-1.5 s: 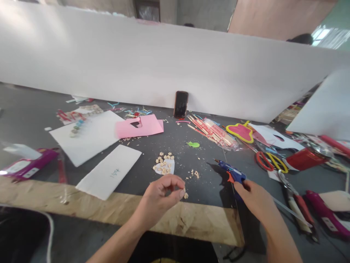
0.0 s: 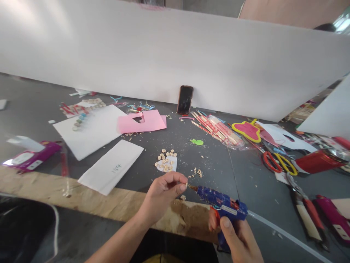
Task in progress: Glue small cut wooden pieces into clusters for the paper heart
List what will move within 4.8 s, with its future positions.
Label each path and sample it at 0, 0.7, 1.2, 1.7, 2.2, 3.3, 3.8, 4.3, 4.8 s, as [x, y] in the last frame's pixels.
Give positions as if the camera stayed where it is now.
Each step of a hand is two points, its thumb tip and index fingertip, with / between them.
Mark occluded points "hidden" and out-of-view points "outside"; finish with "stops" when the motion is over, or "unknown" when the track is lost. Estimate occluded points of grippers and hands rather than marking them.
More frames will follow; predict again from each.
blue hot glue gun: [225, 207] [229, 205] [240, 178] stops
small cluster of glued wooden pieces: [183, 197] [183, 197] [183, 197] [186, 198] [190, 199] [190, 203] [192, 205] stops
tiny cut wooden piece: [186, 184] [185, 186] [179, 186] [177, 192] [187, 198] hidden hidden hidden hidden
left hand: [186, 185]/[185, 184] [185, 185]/[185, 185] [178, 186]/[178, 186] [175, 192]/[176, 192] [185, 198]/[186, 198] [190, 199]/[191, 203] [191, 201]/[191, 206] [191, 202]/[192, 210] [191, 203]/[191, 210]
right hand: [222, 219]/[215, 224] [230, 210]/[220, 208] [243, 182]/[247, 193] [191, 199]/[180, 195] [195, 203]/[190, 196] [195, 206]/[190, 201] [195, 209]/[191, 204] stops

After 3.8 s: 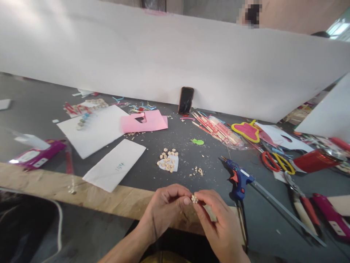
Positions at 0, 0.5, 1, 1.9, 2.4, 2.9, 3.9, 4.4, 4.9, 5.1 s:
small cluster of glued wooden pieces: [195, 199] [194, 200] [194, 200] [201, 197] [203, 194] [197, 198] [191, 209] stops
left hand: [193, 197]/[193, 202] [193, 197]/[194, 205] [193, 199]/[193, 205] [188, 194]/[191, 200] [185, 191]/[185, 198] [187, 195]/[189, 197] [193, 204]/[191, 213] [190, 199]/[192, 212] [192, 204]/[191, 210] [191, 208]/[194, 212]
right hand: [197, 204]/[193, 199] [199, 205]/[194, 200] [199, 205]/[193, 200] [203, 201]/[200, 195] [204, 198]/[202, 192] [201, 204]/[198, 197] [197, 210]/[190, 206] [197, 210]/[191, 205] [202, 209]/[199, 194] [200, 200]/[192, 196]

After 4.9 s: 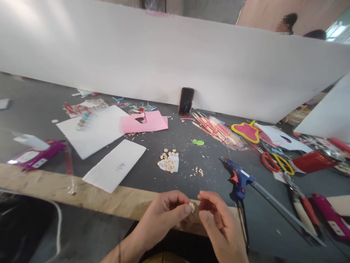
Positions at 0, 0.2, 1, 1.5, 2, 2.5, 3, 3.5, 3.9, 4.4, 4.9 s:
small cluster of glued wooden pieces: [192, 207] [193, 209] [182, 199] [188, 206] [189, 206] [188, 208] [187, 208] [184, 204] [186, 213] [185, 214] [182, 208]
left hand: [193, 205]/[192, 211] [192, 209]/[195, 213] [184, 197]/[184, 202] [187, 202]/[187, 209] [189, 203]/[187, 214] [190, 206]/[187, 210] [187, 205]/[191, 206] [184, 204]/[187, 205] [187, 212]/[191, 211] [187, 216]/[191, 216] [184, 207]/[186, 207]
right hand: [203, 209]/[200, 195] [201, 201]/[193, 196] [229, 191]/[224, 204] [192, 209]/[187, 201] [192, 210]/[186, 204] [195, 211]/[186, 201] [194, 210]/[188, 207] [197, 204]/[191, 200] [200, 202]/[198, 210] [193, 204]/[189, 205] [223, 195]/[218, 199]

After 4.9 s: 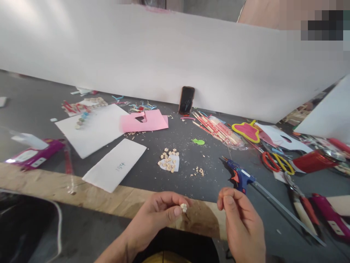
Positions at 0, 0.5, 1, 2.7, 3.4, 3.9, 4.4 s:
small cluster of glued wooden pieces: [184, 208] [186, 213] [175, 196] [172, 182] [193, 196] [166, 165] [182, 187]
left hand: [185, 207]/[188, 207] [187, 213]/[191, 212] [175, 196]/[179, 196] [174, 184]/[180, 186] [188, 195]/[194, 194] [164, 168]/[167, 165] [180, 188]/[183, 184]
right hand: [225, 195]/[220, 199] [196, 207]/[190, 208] [247, 193]/[243, 195] [256, 201]/[254, 199] [237, 203]/[230, 209] unknown

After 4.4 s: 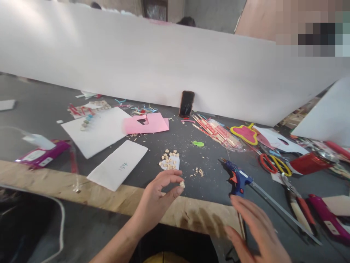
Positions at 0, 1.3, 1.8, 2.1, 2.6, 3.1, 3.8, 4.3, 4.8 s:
small cluster of glued wooden pieces: [182, 185] [190, 201] [189, 201] [188, 202] [188, 202] [187, 203] [188, 202] [187, 203] [187, 207]
left hand: [180, 186]/[183, 183] [190, 199]/[191, 207] [190, 199]/[191, 204] [189, 201]/[189, 205] [187, 200]/[188, 206] [188, 204]/[188, 206] [188, 205]/[188, 207] [188, 204]/[187, 207] [187, 200]/[186, 210]

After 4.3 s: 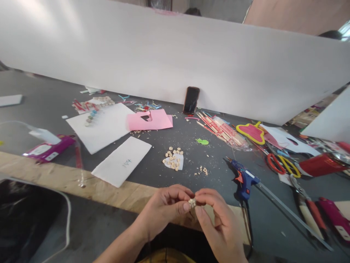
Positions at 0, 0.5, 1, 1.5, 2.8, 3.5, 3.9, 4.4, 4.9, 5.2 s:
small cluster of glued wooden pieces: [192, 203] [192, 207] [215, 175] [187, 156] hidden hidden hidden hidden hidden hidden
left hand: [194, 204]/[193, 208] [193, 201]/[191, 211] [177, 189]/[181, 185] [155, 163]/[159, 160] [175, 177]/[180, 174] [201, 160]/[200, 166] [200, 159]/[203, 164] [196, 164]/[201, 169] [196, 165]/[199, 171] [203, 167]/[205, 172]
right hand: [199, 207]/[195, 202] [196, 208]/[191, 202] [223, 180]/[220, 173] [189, 156]/[187, 155] [238, 185]/[232, 180] [221, 210]/[214, 203] [212, 211]/[204, 205] stops

